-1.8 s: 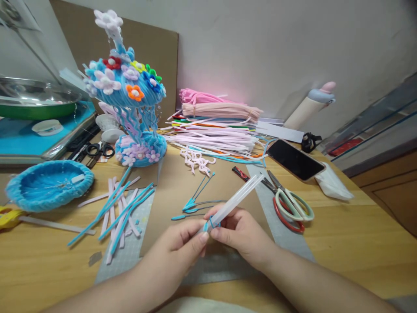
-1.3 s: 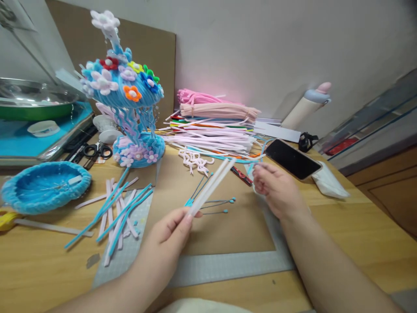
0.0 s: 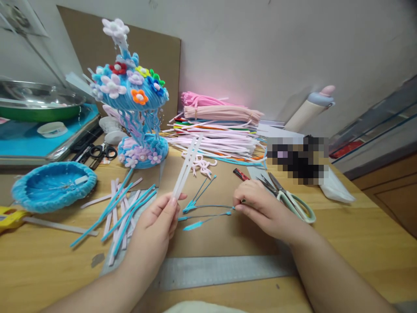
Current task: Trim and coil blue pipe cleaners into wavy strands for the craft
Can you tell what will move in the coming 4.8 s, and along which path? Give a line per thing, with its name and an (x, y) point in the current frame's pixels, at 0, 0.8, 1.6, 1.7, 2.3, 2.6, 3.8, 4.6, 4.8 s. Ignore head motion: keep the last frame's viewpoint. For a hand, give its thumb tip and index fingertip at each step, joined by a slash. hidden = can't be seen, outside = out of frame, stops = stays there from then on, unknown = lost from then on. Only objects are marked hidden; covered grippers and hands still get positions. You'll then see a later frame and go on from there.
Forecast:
bunch of translucent white glue sticks: (182, 181) (211, 206) (217, 208) (220, 209) (226, 222) (268, 309) (265, 269) (239, 226) (223, 209)
trimmed blue pipe cleaner: (214, 217) (224, 207) (234, 202) (240, 204) (218, 228) (225, 303) (225, 228) (213, 235) (208, 224)
left hand: (184, 197)/(189, 199) (208, 217)/(210, 228) (207, 224)/(214, 229) (207, 226)/(216, 232) (208, 242)/(216, 258) (218, 301)/outside (227, 275)/(243, 310) (214, 242)/(229, 247) (206, 229)/(220, 226)
right hand: (237, 205)/(238, 210) (245, 196)/(243, 200) (257, 201)/(257, 176) (251, 202)/(249, 193) (253, 199)/(237, 193) (287, 304)/outside (221, 238)/(227, 222) (230, 233)/(216, 229) (221, 235)/(208, 233)

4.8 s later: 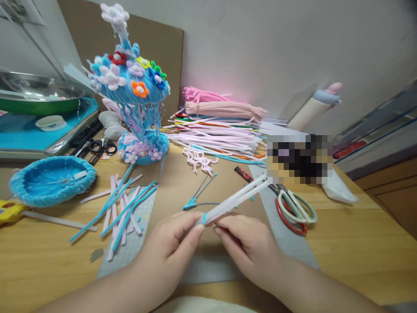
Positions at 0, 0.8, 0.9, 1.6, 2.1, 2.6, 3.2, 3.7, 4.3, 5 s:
bunch of translucent white glue sticks: (225, 207) (226, 255) (222, 254) (220, 206) (219, 213) (218, 219) (222, 244) (250, 275) (225, 210) (228, 211)
trimmed blue pipe cleaner: (208, 222) (218, 251) (218, 252) (206, 216) (205, 220) (206, 225) (215, 243) (220, 265) (208, 220) (209, 226)
left hand: (207, 227)/(221, 224) (186, 261)/(202, 262) (189, 262)/(202, 265) (199, 223)/(201, 235) (200, 226)/(197, 242) (203, 229)/(200, 245) (196, 253)/(202, 259) (211, 268)/(210, 284) (206, 226)/(221, 229) (211, 235)/(220, 243)
right hand: (221, 233)/(208, 231) (228, 252)/(227, 259) (231, 258)/(227, 268) (221, 233)/(215, 237) (228, 238)/(218, 241) (229, 240)/(218, 243) (222, 238)/(222, 242) (220, 250)/(221, 254) (214, 227)/(209, 232) (214, 220)/(214, 231)

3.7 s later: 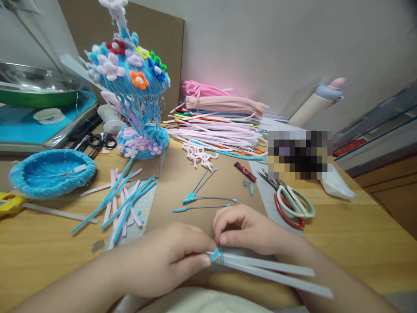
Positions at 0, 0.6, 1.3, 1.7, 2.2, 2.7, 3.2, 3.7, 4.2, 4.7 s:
bunch of translucent white glue sticks: (248, 264) (224, 203) (227, 204) (229, 205) (200, 185) (181, 170) (194, 179) (199, 173) (207, 194) (208, 190)
trimmed blue pipe cleaner: (218, 255) (207, 211) (208, 217) (207, 218) (235, 174) stops
trimmed blue pipe cleaner: (209, 198) (209, 198) (209, 198) (209, 198) (209, 198) (206, 197) (214, 197) (213, 187) (219, 188) (220, 190)
left hand: (209, 258)/(208, 273) (205, 219)/(220, 222) (210, 227)/(219, 235) (209, 229)/(217, 233) (192, 202)/(197, 205) (181, 188)/(185, 190) (195, 194)/(196, 199) (195, 181)/(196, 189) (199, 199)/(204, 213) (203, 201)/(201, 214)
right hand: (218, 241)/(220, 245) (213, 219)/(208, 224) (213, 213)/(213, 223) (213, 216)/(212, 212) (238, 173)/(239, 168) (220, 195)/(220, 199) (229, 192)/(227, 198) (226, 186)/(225, 192) (233, 188)/(231, 196) (232, 190)/(230, 196)

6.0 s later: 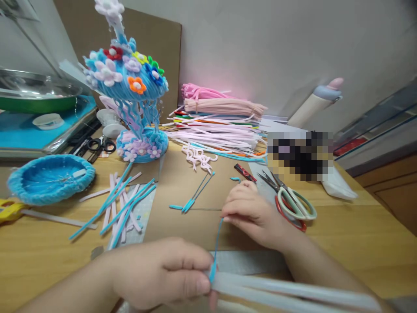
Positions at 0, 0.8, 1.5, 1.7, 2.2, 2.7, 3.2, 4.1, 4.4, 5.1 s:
bunch of translucent white glue sticks: (264, 290) (233, 234) (218, 207) (219, 210) (241, 268) (230, 208) (224, 199) (225, 198) (234, 214) (235, 214)
trimmed blue pipe cleaner: (219, 233) (216, 244) (204, 215) (204, 219) (215, 253) (208, 218) (206, 214) (206, 216) (212, 231) (212, 230)
left hand: (216, 277)/outside (185, 255)/(199, 257) (197, 220)/(192, 235) (195, 223)/(189, 236) (202, 262)/(196, 271) (207, 223)/(209, 239) (206, 219)/(213, 238) (209, 220)/(209, 238) (212, 232)/(211, 254) (212, 229)/(211, 252)
right hand: (227, 217)/(224, 221) (224, 238)/(221, 241) (219, 227)/(218, 234) (219, 234)/(221, 242) (217, 253)/(220, 254) (210, 224)/(215, 233) (213, 222)/(210, 227) (217, 217)/(217, 225) (215, 242)/(208, 219) (220, 241)/(208, 224)

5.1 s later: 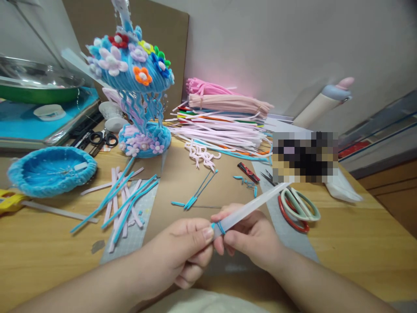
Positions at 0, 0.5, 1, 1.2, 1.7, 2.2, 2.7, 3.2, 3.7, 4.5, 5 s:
bunch of translucent white glue sticks: (241, 213) (237, 209) (232, 201) (233, 202) (238, 208) (235, 209) (218, 198) (183, 162) (190, 172) (221, 215) (248, 222)
trimmed blue pipe cleaner: (219, 229) (211, 221) (210, 217) (211, 219) (213, 225) (213, 223) (255, 178) (232, 182) stops
trimmed blue pipe cleaner: (199, 207) (199, 207) (199, 207) (199, 207) (199, 207) (199, 207) (199, 207) (199, 207) (208, 223) (223, 216) (209, 225)
left hand: (217, 227)/(215, 250) (214, 233)/(225, 249) (212, 222)/(224, 238) (217, 224)/(230, 249) (220, 231)/(238, 254) (214, 232)/(220, 240) (201, 213)/(195, 229) (175, 181)/(181, 189) (186, 189)/(189, 193) (204, 223)/(203, 242) (207, 229)/(206, 249)
right hand: (225, 240)/(212, 222) (214, 225)/(207, 226) (223, 219)/(219, 233) (219, 223)/(218, 232) (216, 226)/(208, 225) (209, 234)/(207, 218) (258, 175)/(254, 176) (230, 188)/(229, 181) (226, 210)/(226, 217) (242, 198)/(237, 204) (223, 225)/(215, 232)

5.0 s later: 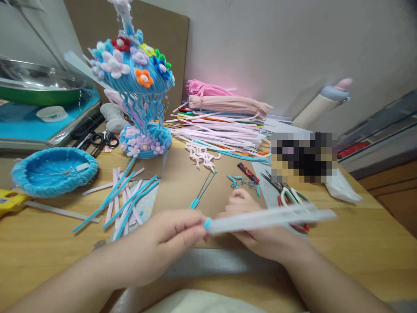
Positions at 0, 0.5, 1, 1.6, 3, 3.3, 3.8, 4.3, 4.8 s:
bunch of translucent white glue sticks: (248, 221) (221, 217) (264, 260) (217, 223) (227, 199) (230, 200) (232, 206) (232, 208) (205, 181)
trimmed blue pipe cleaner: (209, 223) (206, 223) (218, 247) (208, 226) (208, 214) (210, 216) (211, 218) (209, 220) (246, 175)
left hand: (207, 228)/(206, 248) (179, 229)/(190, 236) (212, 254)/(202, 269) (193, 231)/(192, 239) (202, 218)/(202, 233) (209, 220)/(217, 238) (213, 226)/(225, 241) (214, 231)/(220, 239) (190, 200)/(183, 216)
right hand: (223, 224)/(215, 231) (225, 243)/(220, 245) (225, 239)/(224, 247) (221, 235)/(216, 233) (213, 218)/(211, 224) (212, 223)/(214, 226) (214, 218)/(214, 224) (211, 225)/(210, 216) (246, 175)/(245, 174)

